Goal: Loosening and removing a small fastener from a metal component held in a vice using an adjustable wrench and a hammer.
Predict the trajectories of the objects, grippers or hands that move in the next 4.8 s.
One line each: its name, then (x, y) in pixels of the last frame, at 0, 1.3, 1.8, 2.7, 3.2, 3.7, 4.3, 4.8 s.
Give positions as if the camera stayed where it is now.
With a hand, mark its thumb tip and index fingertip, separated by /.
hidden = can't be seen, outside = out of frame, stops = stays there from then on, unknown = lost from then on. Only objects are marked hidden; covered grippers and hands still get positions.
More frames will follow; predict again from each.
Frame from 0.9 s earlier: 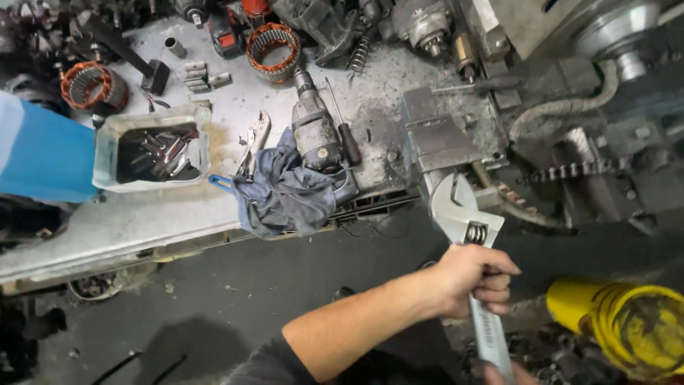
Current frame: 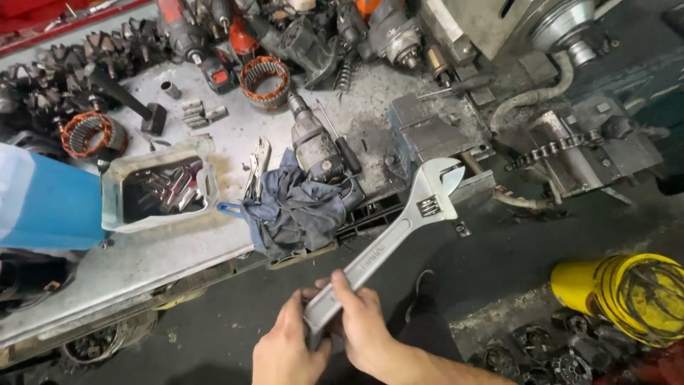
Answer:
large silver adjustable wrench: (383, 246) (359, 137) (360, 118) (469, 99) (499, 88) (528, 109) (539, 100) (542, 94)
left hand: (335, 345)/(313, 286) (285, 97)/(287, 94) (308, 80)/(316, 84) (491, 67)/(472, 46) (535, 55)/(516, 28) (563, 108)/(563, 66) (507, 191)/(475, 100) (481, 171)/(473, 121)
right hand: (340, 276)/(323, 286) (403, 149)/(389, 148) (402, 140)/(392, 140) (464, 136)/(462, 125) (479, 136)/(479, 123) (472, 143)/(465, 132) (487, 142)/(479, 129) (484, 156)/(481, 144)

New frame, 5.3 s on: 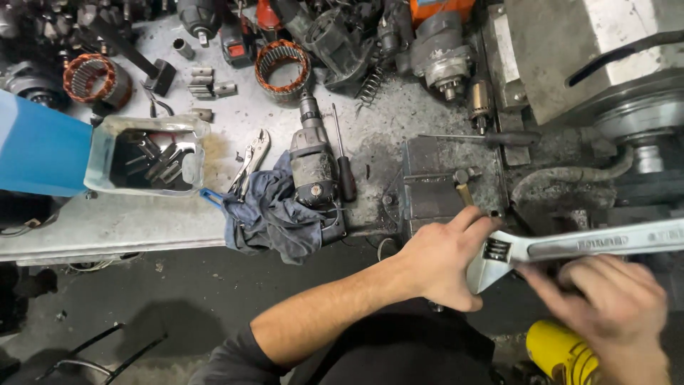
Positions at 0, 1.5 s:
large silver adjustable wrench: (588, 243) (479, 383)
left hand: (473, 299)/(493, 220) (430, 266)/(432, 246)
right hand: (531, 270)/(554, 263) outside

